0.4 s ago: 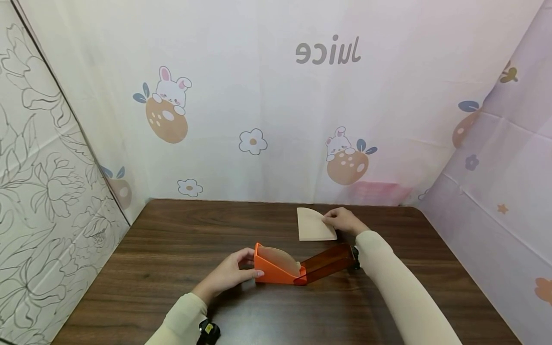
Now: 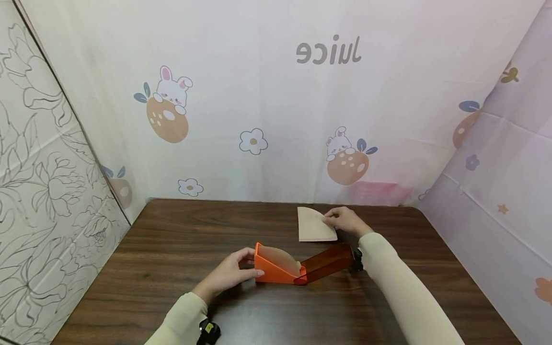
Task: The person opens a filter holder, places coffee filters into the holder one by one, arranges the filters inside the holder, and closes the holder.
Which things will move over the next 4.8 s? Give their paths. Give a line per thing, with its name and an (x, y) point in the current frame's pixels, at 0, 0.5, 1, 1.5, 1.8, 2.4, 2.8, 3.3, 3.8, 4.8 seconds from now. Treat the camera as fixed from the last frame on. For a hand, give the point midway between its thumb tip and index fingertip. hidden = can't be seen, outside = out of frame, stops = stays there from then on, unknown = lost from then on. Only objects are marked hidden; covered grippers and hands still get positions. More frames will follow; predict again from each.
brown paper coffee filter: (314, 226) (315, 225) (316, 226) (313, 225) (312, 225) (310, 222) (308, 223) (303, 224) (297, 230) (291, 242)
right hand: (333, 220) (335, 220) (337, 221) (335, 221) (334, 221) (333, 219) (334, 219) (330, 221) (324, 226) (315, 238)

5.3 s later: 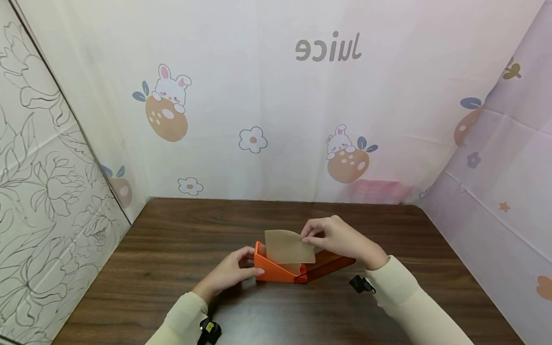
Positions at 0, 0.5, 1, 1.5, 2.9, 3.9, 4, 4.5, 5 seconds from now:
brown paper coffee filter: (287, 248) (283, 251) (281, 254) (280, 255) stops
right hand: (311, 243) (305, 246) (304, 249) (304, 255) (303, 263) (303, 260) (303, 258) (306, 252) (315, 248)

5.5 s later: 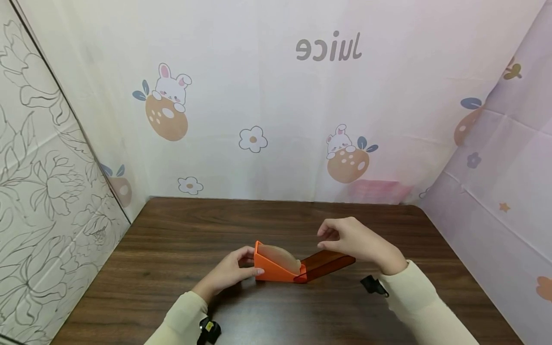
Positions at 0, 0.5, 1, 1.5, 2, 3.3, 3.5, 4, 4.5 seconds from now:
translucent orange hinged lid of the filter holder: (327, 262) (327, 262) (327, 262) (325, 261) (324, 262) (321, 257) (317, 256) (309, 255) (301, 255)
right hand: (328, 245) (337, 247) (344, 255) (348, 258) (350, 259) (338, 251) (334, 249) (324, 248) (310, 247)

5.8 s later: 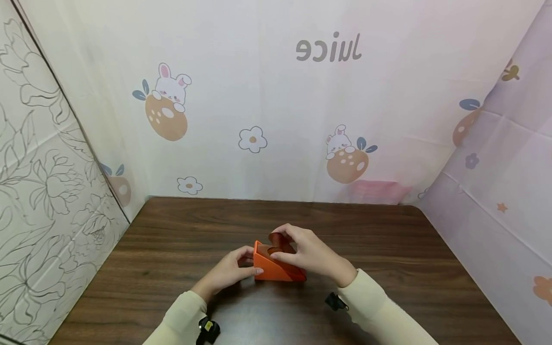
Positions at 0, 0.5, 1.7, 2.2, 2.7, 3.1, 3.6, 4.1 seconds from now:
right hand: (280, 249) (272, 250) (266, 252) (269, 253) (279, 256) (287, 255) (296, 256) unknown

